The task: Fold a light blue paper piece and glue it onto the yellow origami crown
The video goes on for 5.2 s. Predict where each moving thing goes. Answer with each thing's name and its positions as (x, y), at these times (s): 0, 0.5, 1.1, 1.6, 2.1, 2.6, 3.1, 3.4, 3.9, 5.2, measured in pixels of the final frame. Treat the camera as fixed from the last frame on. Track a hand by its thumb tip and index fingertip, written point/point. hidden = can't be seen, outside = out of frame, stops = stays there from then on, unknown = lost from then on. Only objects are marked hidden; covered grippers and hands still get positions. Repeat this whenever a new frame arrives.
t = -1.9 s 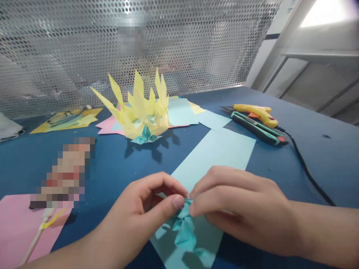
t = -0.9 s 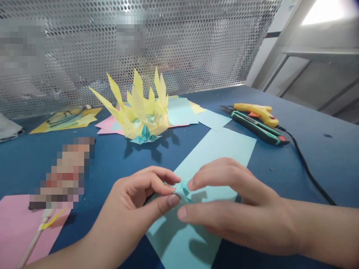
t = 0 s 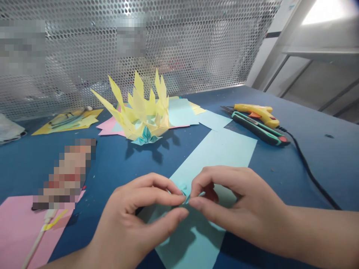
light blue folded origami piece: (183, 194) (183, 195) (181, 196) (178, 197) (179, 197) (183, 202) (179, 196) (170, 196) (178, 203) (182, 218)
left hand: (179, 207)/(185, 214) (178, 203)/(185, 214) (176, 203)/(183, 217) (173, 205)/(179, 217) (173, 209)/(184, 223) (177, 214)/(185, 227) (191, 211)/(191, 188) (182, 213)/(173, 176) (191, 217)/(181, 195) (190, 206)/(184, 203)
right hand: (191, 200)/(196, 207) (184, 206)/(191, 206) (187, 206)/(195, 210) (186, 205)/(186, 210) (187, 206)/(186, 210) (199, 203)/(194, 216) (200, 193)/(194, 191) (203, 186)/(198, 196) (199, 204)/(194, 210) (209, 211)/(201, 224)

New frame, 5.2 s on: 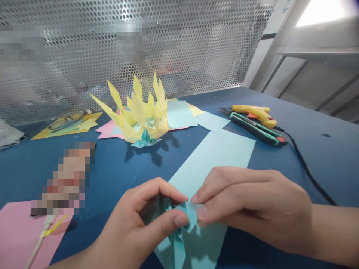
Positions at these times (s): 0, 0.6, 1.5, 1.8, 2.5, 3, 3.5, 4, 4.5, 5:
light blue folded origami piece: (182, 220) (183, 225) (190, 226) (187, 223) (206, 199) (203, 198) (181, 193) (183, 193) (181, 191) (184, 188)
left hand: (190, 209)/(184, 206) (194, 222)/(188, 218) (193, 244)/(194, 240) (179, 227)/(191, 240) (157, 202)/(178, 213) (188, 228)/(188, 199) (172, 206)/(182, 191) (173, 197)/(179, 202) (180, 215)/(185, 215) (175, 208)/(186, 214)
right hand: (208, 213)/(201, 226) (207, 217)/(204, 238) (212, 238)/outside (215, 237)/(219, 259) (200, 158)/(193, 161) (193, 211)/(181, 192) (198, 198)/(190, 202) (194, 206)/(194, 209) (199, 211)/(193, 216) (203, 211)/(190, 214)

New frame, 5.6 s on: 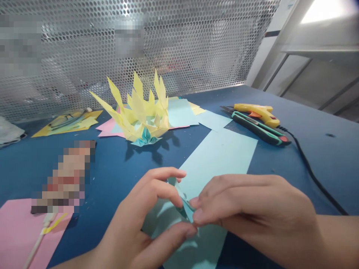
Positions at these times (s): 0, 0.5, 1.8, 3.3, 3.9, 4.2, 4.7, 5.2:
light blue folded origami piece: (183, 204) (172, 203) (172, 211) (169, 179) (169, 175) (169, 172) (169, 170) (158, 161)
left hand: (189, 221)/(184, 214) (186, 209)/(182, 200) (177, 219)/(181, 210) (168, 183)/(182, 173) (165, 183)/(183, 178) (169, 173)/(177, 190) (183, 196)/(178, 178) (167, 176)/(167, 184)
right hand: (203, 211)/(196, 226) (202, 203)/(197, 216) (203, 228)/(222, 251) (203, 166)/(185, 165) (193, 163)/(183, 162) (191, 164)/(184, 164) (193, 162)/(185, 158) unknown

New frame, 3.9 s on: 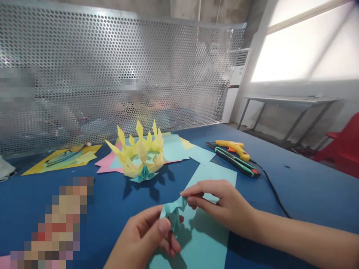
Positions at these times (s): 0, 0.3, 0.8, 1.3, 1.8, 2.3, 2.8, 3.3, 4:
light blue folded origami piece: (173, 211) (172, 209) (172, 207) (164, 200) (164, 192) (155, 195) (157, 194) stops
yellow hot glue gun: (231, 146) (231, 146) (231, 146) (231, 146) (231, 146) (229, 122) (207, 174) (205, 183) (206, 191)
left hand: (172, 216)/(182, 213) (173, 209)/(178, 225) (183, 225)/(178, 214) (171, 211)/(169, 220) (168, 210)/(169, 206) (170, 206)/(165, 211) (172, 206)/(166, 210) (170, 207)/(166, 211) (169, 207)/(165, 209)

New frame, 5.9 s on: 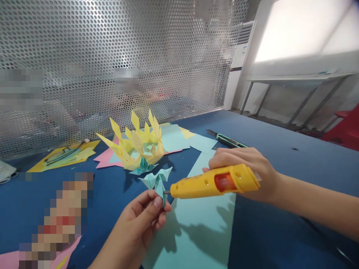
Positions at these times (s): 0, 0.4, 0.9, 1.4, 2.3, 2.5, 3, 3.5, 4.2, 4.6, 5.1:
light blue folded origami piece: (158, 182) (158, 182) (155, 181) (156, 182) (155, 182) (155, 181) (154, 184) (154, 185) (157, 185) (162, 182) (166, 182)
yellow hot glue gun: (213, 182) (213, 188) (217, 192) (216, 198) (216, 192) (216, 202) (227, 180) (224, 173) (219, 189) (222, 187) (222, 187)
left hand: (169, 199)/(161, 201) (171, 198)/(162, 202) (171, 196)/(161, 203) (168, 195)/(158, 203) (166, 196)/(155, 207) (170, 195)/(158, 207) (167, 194)/(161, 203) (166, 195)/(166, 203) (167, 197)/(163, 202) (170, 196)/(164, 203) (167, 193)/(164, 207)
right hand: (211, 169)/(215, 174) (209, 172)/(215, 179) (209, 174)/(214, 180) (210, 177)/(214, 182) (208, 175)/(214, 180) (207, 180)/(213, 182) (214, 165)/(221, 170) (216, 159)/(222, 166) (208, 173)/(215, 177) stops

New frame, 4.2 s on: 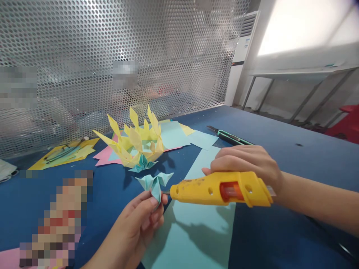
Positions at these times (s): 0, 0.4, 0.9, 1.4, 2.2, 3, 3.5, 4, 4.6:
light blue folded origami piece: (155, 184) (160, 181) (164, 181) (156, 182) (160, 186) (157, 186) (155, 186) (160, 182) (164, 179)
yellow hot glue gun: (219, 188) (222, 186) (222, 186) (223, 187) (223, 188) (225, 186) stops
left hand: (165, 196)/(161, 201) (168, 195)/(162, 201) (164, 192)/(162, 206) (164, 193)/(160, 206) (167, 194)/(155, 195) (171, 198)/(162, 195) (169, 198)/(152, 209) (168, 194)/(160, 196) (166, 196)/(163, 193)

